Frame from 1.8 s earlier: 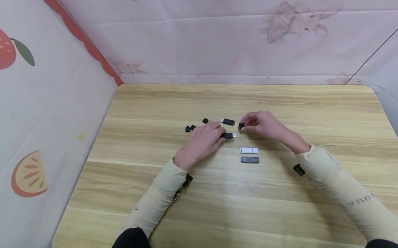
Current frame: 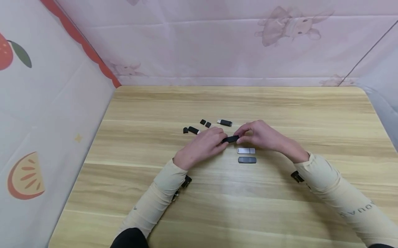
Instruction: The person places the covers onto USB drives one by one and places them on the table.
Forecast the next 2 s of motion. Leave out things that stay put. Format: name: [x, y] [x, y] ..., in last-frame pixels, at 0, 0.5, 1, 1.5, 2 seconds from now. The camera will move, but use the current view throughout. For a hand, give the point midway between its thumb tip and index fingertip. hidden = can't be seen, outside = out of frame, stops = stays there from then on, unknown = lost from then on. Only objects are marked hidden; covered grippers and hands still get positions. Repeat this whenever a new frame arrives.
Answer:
black rounded USB drive: [230, 139] [235, 141] [238, 140] [240, 137] [242, 139]
black rounded USB cap: [237, 138] [241, 139] [244, 138] [247, 137] [249, 138]
left hand: [224, 143] [227, 144] [231, 143] [230, 139] [232, 139]
right hand: [233, 140] [237, 141] [240, 140] [242, 138] [243, 139]

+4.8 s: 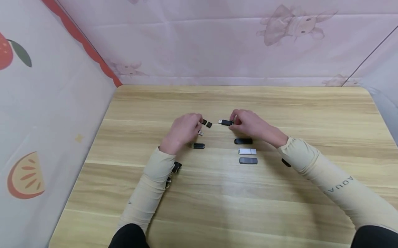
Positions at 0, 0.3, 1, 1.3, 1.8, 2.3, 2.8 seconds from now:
left hand: [198, 124] [195, 121] [200, 120] [200, 121] [201, 121] [199, 120] [207, 121]

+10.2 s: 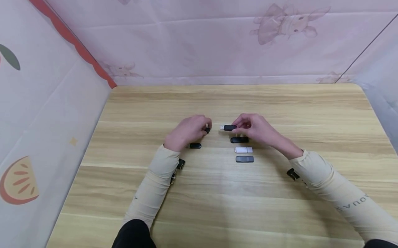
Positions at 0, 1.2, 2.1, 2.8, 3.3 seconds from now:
black rectangular USB drive: [229, 128] [229, 128] [230, 127] [239, 129] [239, 130]
black square USB cap: [208, 130] [221, 126] [222, 126] [232, 129] [233, 130]
left hand: [205, 130] [220, 129] [221, 127] [212, 121] [194, 120]
right hand: [230, 130] [229, 131] [230, 130] [241, 131] [241, 132]

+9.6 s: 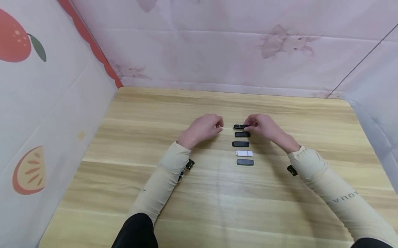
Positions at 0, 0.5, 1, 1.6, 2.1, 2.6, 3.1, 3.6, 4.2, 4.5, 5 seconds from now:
left hand: [219, 128] [233, 126] [234, 129] [230, 128] [213, 126] [201, 129] [193, 131] [192, 133] [191, 135] [190, 134] [190, 132]
right hand: [242, 127] [242, 126] [244, 128] [243, 128] [235, 126] [219, 127] [209, 127] [198, 125] stops

